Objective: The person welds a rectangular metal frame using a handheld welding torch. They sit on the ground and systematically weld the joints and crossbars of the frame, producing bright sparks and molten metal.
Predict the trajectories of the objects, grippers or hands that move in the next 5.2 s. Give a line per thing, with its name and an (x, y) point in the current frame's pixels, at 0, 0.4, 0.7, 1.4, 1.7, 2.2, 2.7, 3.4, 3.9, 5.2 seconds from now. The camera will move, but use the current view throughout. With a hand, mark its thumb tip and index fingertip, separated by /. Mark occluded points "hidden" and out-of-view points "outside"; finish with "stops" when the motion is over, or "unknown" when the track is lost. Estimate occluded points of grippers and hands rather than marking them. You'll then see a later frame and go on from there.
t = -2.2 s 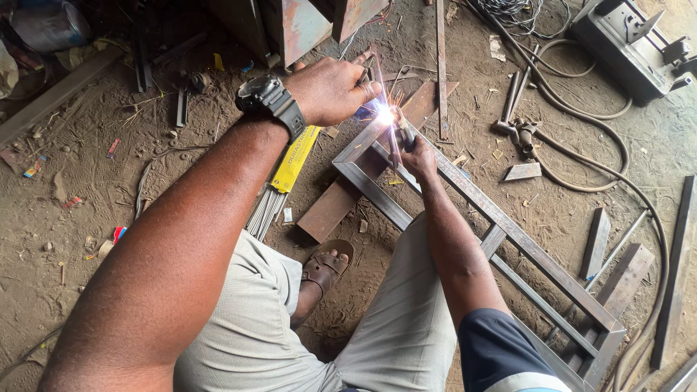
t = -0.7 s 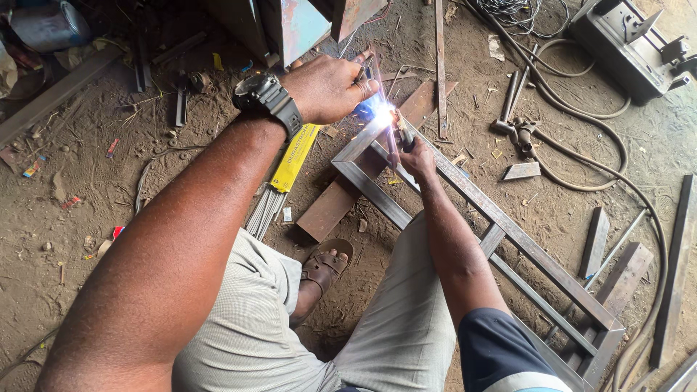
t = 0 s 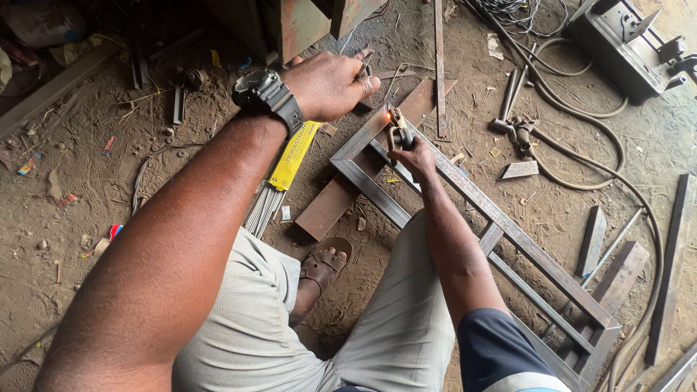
welding electrode holder: (401, 132) (422, 149) (423, 156) (449, 150) (531, 157) (545, 181) (573, 212) (592, 231) (576, 233) (544, 202)
welding electrode rod: hidden hidden hidden hidden (428, 104) (507, 45) (470, 34) (531, 80) (518, 89) (481, 48)
dark protective glasses: (363, 69) (396, 93) (399, 104) (373, 103) (430, 91) (507, 54) (497, 78) (489, 73) (482, 83) outside
left hand: (378, 83)/(359, 73) (410, 104)/(385, 111) (412, 116)/(387, 121) (388, 122)/(373, 121) (445, 102)/(438, 99) (531, 37)/(525, 42) (507, 37)/(520, 57) (501, 30)/(507, 48) (494, 42)/(497, 64) (429, 16)/outside
right hand: (387, 153)/(402, 142) (406, 165)/(422, 153) (405, 171)/(423, 158) (440, 163)/(450, 159) (510, 172)/(517, 158) (524, 199)/(549, 208) (544, 237)/(558, 234) (563, 247)/(564, 239) (545, 255)/(554, 242) (555, 224)/(514, 211)

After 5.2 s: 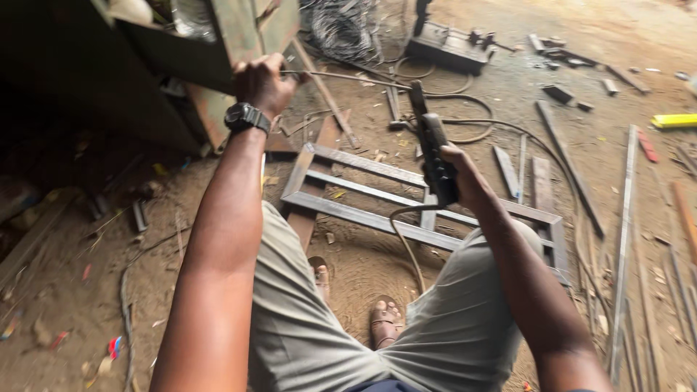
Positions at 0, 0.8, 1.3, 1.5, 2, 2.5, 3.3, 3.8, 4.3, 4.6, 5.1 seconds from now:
welding electrode holder: (432, 142) (374, 174) (369, 181) (370, 183) (369, 184) (370, 180) (372, 182) (370, 178) (370, 180) (369, 179) (373, 194)
welding electrode rod: (346, 76) (334, 150) (329, 157) (332, 158) (330, 158) (332, 157) (333, 158) (331, 155) (330, 155) (330, 156) (333, 168)
dark protective glasses: (272, 72) (257, 105) stops
left hand: (311, 73)/(284, 68) (272, 106)/(260, 97) (274, 115)/(263, 109) stops
right hand: (443, 148)/(423, 158) (371, 203)/(387, 180) (366, 211)/(380, 189) (370, 214)/(384, 193) (369, 216)/(383, 194) (370, 212)/(383, 188) (368, 212)/(384, 190) (367, 209)/(382, 185) (366, 211)/(381, 186) (366, 210)/(380, 186) (374, 226)/(383, 197)

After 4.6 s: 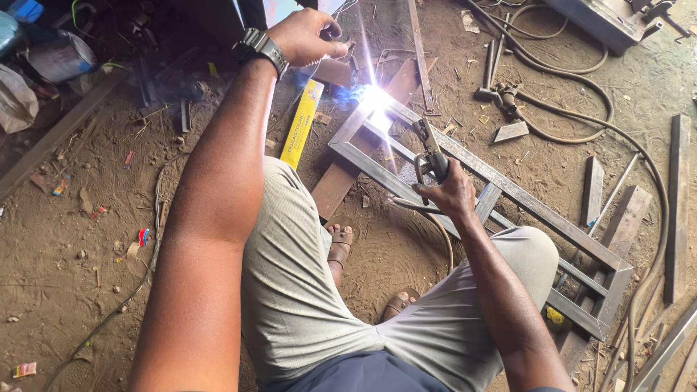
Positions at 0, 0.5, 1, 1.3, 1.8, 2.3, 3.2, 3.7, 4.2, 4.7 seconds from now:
welding electrode holder: (432, 154) (431, 174) (426, 172) (424, 172) stops
welding electrode rod: (397, 113) (397, 130) (387, 132) (386, 131) stops
right hand: (416, 187)/(442, 165) (420, 209)/(441, 181) (413, 209)/(435, 180) (412, 209)/(434, 179) (408, 210)/(433, 178) (409, 207)/(435, 174) (406, 208)/(430, 176) (405, 207)/(432, 174) (404, 209)/(430, 176) (405, 208)/(429, 179)

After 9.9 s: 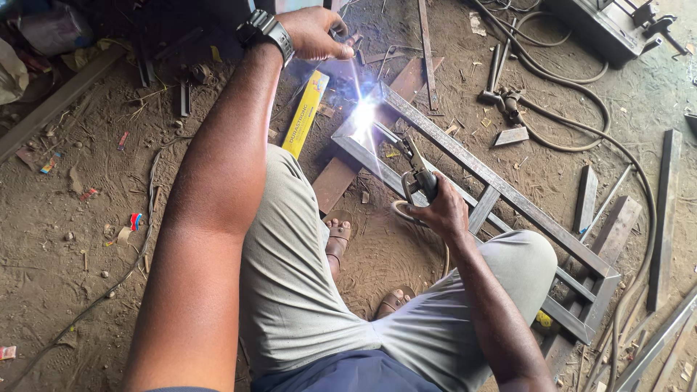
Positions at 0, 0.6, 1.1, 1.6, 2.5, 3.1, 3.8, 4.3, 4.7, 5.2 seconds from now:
welding electrode holder: (420, 172) (420, 172) (420, 172) (422, 171) (420, 172) (421, 169) (422, 169) (420, 171) (403, 190) (399, 190)
welding electrode rod: (384, 131) (385, 132) (384, 129) (387, 130) (384, 132) (386, 130) (386, 128) (385, 129) (361, 149) (357, 150)
left hand: (348, 58)/(340, 38) (349, 57)/(338, 30) (350, 56)/(341, 32) (351, 57)/(339, 30) (351, 55)/(341, 30) (352, 56)/(340, 32) (350, 57)/(340, 31) (343, 55)/(329, 27) stops
right hand: (402, 208)/(428, 176) (403, 208)/(431, 174) (403, 209)/(431, 174) (404, 207)/(433, 171) (404, 209)/(429, 179) (406, 205)/(430, 173) (407, 206)/(432, 178) (405, 208)/(430, 175) (397, 228)/(417, 186) (394, 228)/(414, 187)

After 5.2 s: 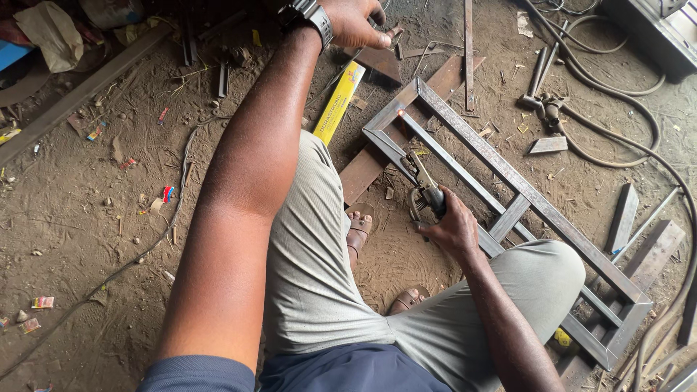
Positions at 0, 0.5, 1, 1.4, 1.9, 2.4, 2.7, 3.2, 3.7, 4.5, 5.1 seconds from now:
welding electrode holder: (427, 189) (426, 190) (426, 190) (415, 201) (469, 181) (427, 190) stops
welding electrode rod: (388, 145) (386, 145) (387, 146) (377, 155) (447, 127) (386, 144) stops
right hand: (417, 227)/(442, 188) (414, 228)/(440, 189) (414, 228)/(440, 189) (413, 232)/(432, 191) (451, 205)/(465, 191) (417, 227)/(441, 189) (414, 228)/(437, 190) (412, 229)/(434, 190) (413, 228)/(437, 195) (415, 228)/(437, 190) (415, 227)/(440, 189)

